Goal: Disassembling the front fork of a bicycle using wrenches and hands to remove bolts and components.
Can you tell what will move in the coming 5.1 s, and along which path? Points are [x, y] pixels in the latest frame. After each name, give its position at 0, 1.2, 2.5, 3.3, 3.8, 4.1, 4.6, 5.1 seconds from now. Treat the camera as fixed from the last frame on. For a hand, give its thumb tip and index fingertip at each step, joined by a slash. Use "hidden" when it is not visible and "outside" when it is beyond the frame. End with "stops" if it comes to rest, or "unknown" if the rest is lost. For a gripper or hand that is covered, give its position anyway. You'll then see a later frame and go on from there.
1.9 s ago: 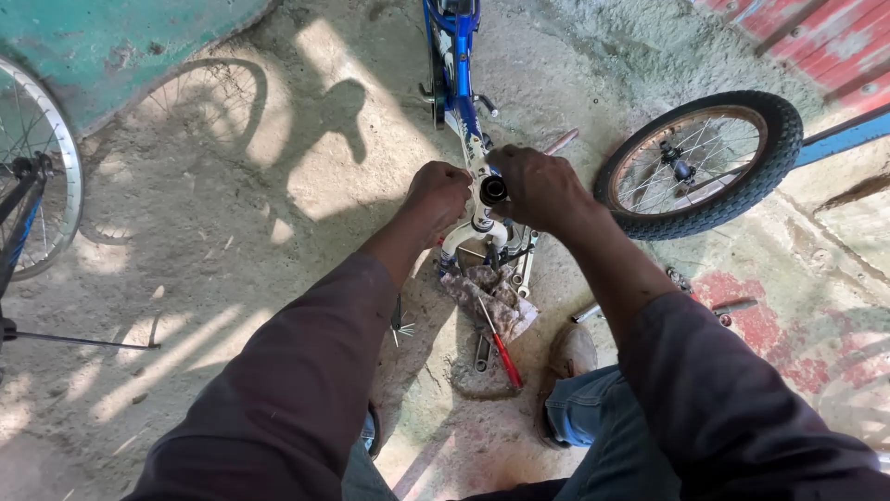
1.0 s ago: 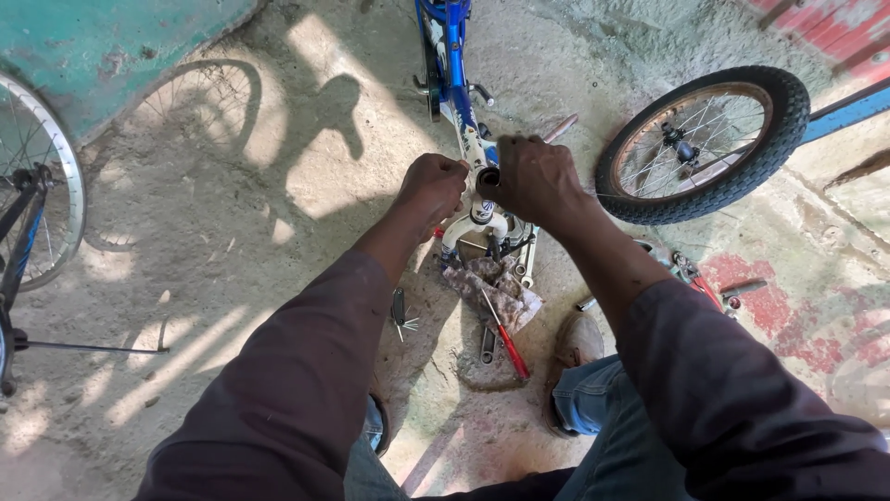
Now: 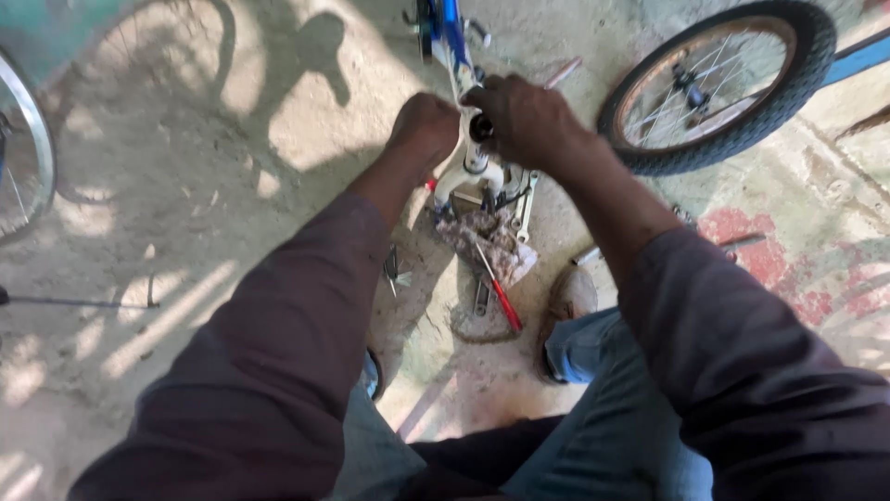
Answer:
stained cloth rag: [487, 245] [487, 245] [582, 179] [721, 357] hidden hidden hidden hidden
black threaded headset cup: [481, 128] [483, 126] [487, 107] [487, 107] [487, 107] [487, 107] [492, 104] [486, 99]
left hand: [449, 115]/[452, 126] [482, 115]/[449, 125] [470, 195]/[469, 198] [861, 331]/[837, 332] [739, 145]/[725, 151] [463, 79]/[468, 73] [444, 63]/[446, 88] [447, 75]/[447, 102]
right hand: [489, 139]/[468, 100] [467, 112]/[509, 104] [566, 157]/[579, 159] [700, 380]/[710, 392] [720, 208]/[716, 203] [522, 57]/[527, 56] [489, 123]/[487, 89] [485, 108]/[495, 87]

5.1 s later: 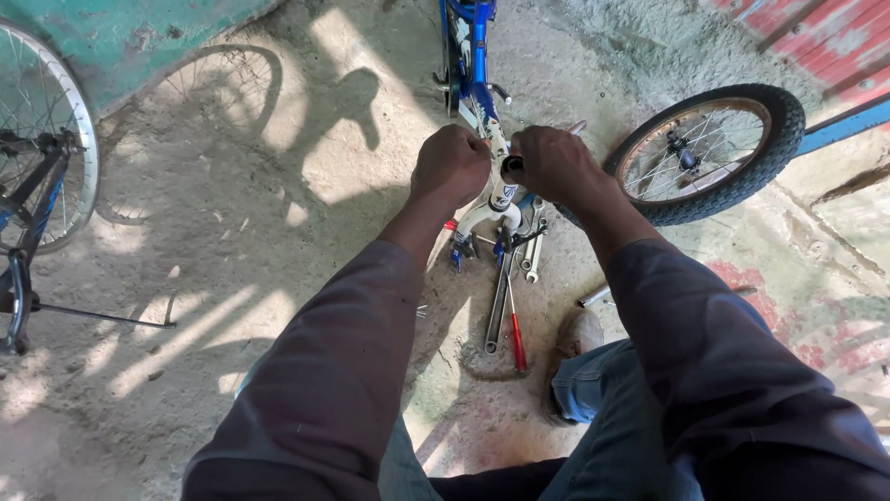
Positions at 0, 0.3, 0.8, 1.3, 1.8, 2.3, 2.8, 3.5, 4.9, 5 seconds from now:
left hand: [483, 147]/[479, 169] [478, 160]/[475, 183] [473, 169]/[471, 181] [473, 177]/[472, 173] [482, 177]/[462, 170] [472, 178]/[471, 182] [480, 175]/[475, 188] [473, 175]/[473, 182] [473, 178]/[469, 180] [475, 174]/[467, 178]
right hand: [509, 176]/[520, 158] [515, 182]/[510, 144] [532, 116]/[541, 128] [492, 176]/[504, 156] [494, 174]/[518, 158] [507, 172]/[501, 159] [499, 182]/[522, 162] [512, 168]/[498, 154] [501, 188]/[512, 166] [495, 178]/[525, 177]

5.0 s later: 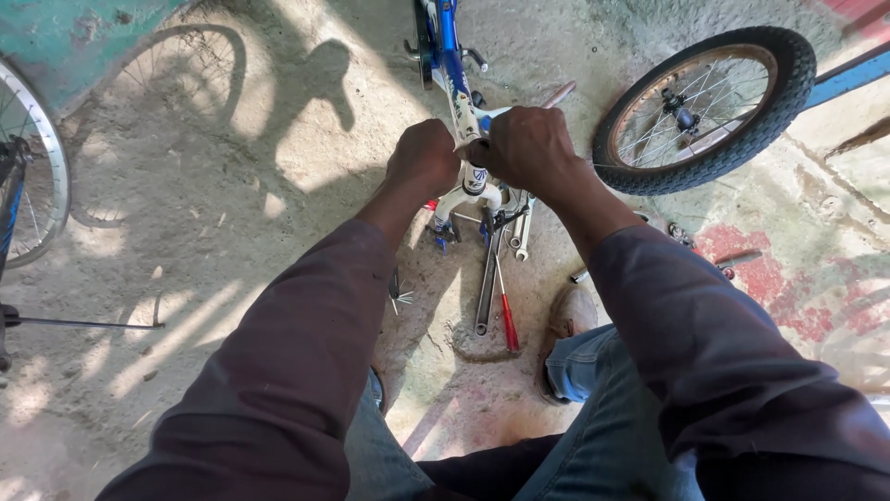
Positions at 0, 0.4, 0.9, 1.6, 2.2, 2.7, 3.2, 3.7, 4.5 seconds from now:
left hand: [452, 151]/[445, 155] [447, 153]/[456, 145] [441, 153]/[452, 139] [419, 91]/[398, 74] [454, 139]/[457, 130] [440, 164]/[438, 168] [341, 52]/[320, 42] [449, 136]/[455, 116] [453, 169]/[454, 166]
right hand: [472, 154]/[506, 150] [484, 165]/[481, 129] [485, 164]/[482, 130] [472, 136]/[506, 88] [482, 160]/[463, 102] [487, 181]/[472, 130] outside [505, 129]/[516, 101] [480, 168]/[481, 108]

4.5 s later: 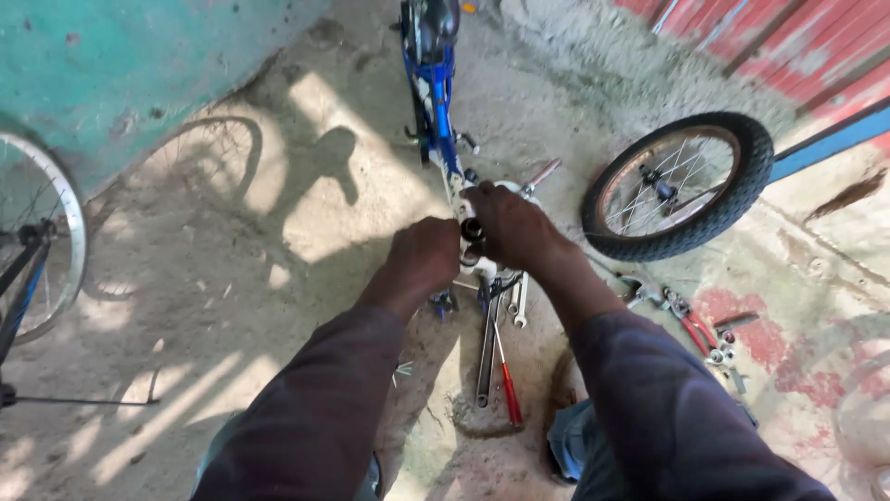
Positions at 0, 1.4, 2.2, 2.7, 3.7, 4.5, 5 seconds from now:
left hand: [447, 250]/[448, 247] [446, 247]/[446, 247] [446, 252]/[451, 249] [400, 211]/[387, 204] [449, 248]/[456, 236] [446, 261]/[445, 254] [443, 260]/[445, 257]
right hand: [472, 248]/[470, 197] [480, 251]/[472, 222] [467, 252]/[481, 209] [546, 198]/[590, 141] [464, 233]/[472, 209] [477, 249]/[473, 216] [475, 246]/[474, 214]

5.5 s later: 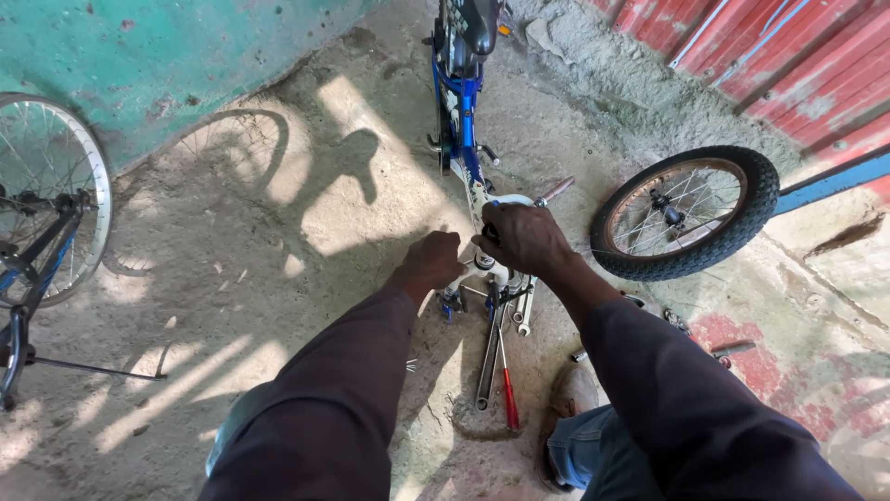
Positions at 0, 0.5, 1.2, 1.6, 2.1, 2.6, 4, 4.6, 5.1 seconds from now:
thin metal ring washer: hidden hidden hidden hidden hidden [494, 204] [504, 196] [509, 191] [510, 178]
metal headset locknut: hidden hidden hidden hidden [470, 228] [490, 206] [497, 201] [500, 209] hidden
left hand: [461, 264]/[454, 252] [492, 272]/[477, 269] [473, 259]/[466, 254] [447, 185]/[449, 202] [463, 219]/[479, 207] [484, 196]/[497, 177] [485, 187]/[500, 174] [497, 175]/[509, 189] [497, 176]/[508, 184]
right hand: [482, 243]/[492, 224] [481, 232]/[492, 227] [475, 230]/[505, 206] [524, 226]/[545, 219] [516, 221]/[516, 190] [518, 209]/[516, 188] [512, 215]/[516, 189] [517, 182]/[519, 169] [530, 175]/[520, 164]

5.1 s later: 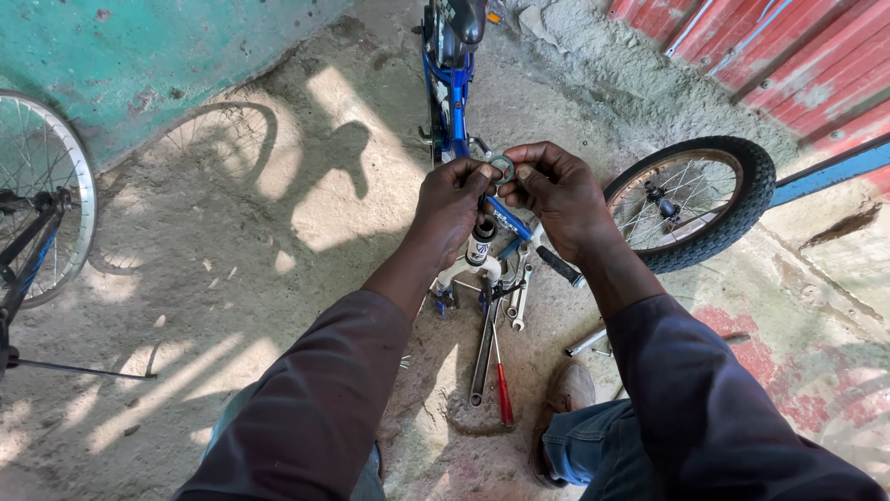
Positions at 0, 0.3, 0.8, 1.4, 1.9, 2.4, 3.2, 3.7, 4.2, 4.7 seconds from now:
white bicycle fork: [473, 266] [473, 266] [473, 266] [473, 266] [473, 266] [482, 266] [465, 273] [458, 282] [467, 262] [450, 285]
black threaded headset cup: [484, 230] [484, 230] [484, 230] [484, 230] [484, 230] [491, 226] [491, 218] [481, 226] [502, 220] [460, 213]
left hand: [487, 168]/[499, 176] [485, 171]/[499, 179] [476, 168]/[489, 177] [473, 176]/[480, 186] [432, 221]/[426, 224] [499, 274]/[481, 253] [490, 266]/[467, 275] [485, 282]/[473, 268] [474, 266]/[442, 274] [469, 273]/[477, 265]
right hand: [520, 167]/[510, 155] [509, 177]/[504, 157] [510, 174]/[504, 161] [510, 186]/[501, 180] [472, 242]/[485, 215] [458, 242]/[467, 242] [471, 213]/[475, 232] [460, 217]/[466, 237] [479, 209]/[478, 235] [437, 201]/[444, 223]

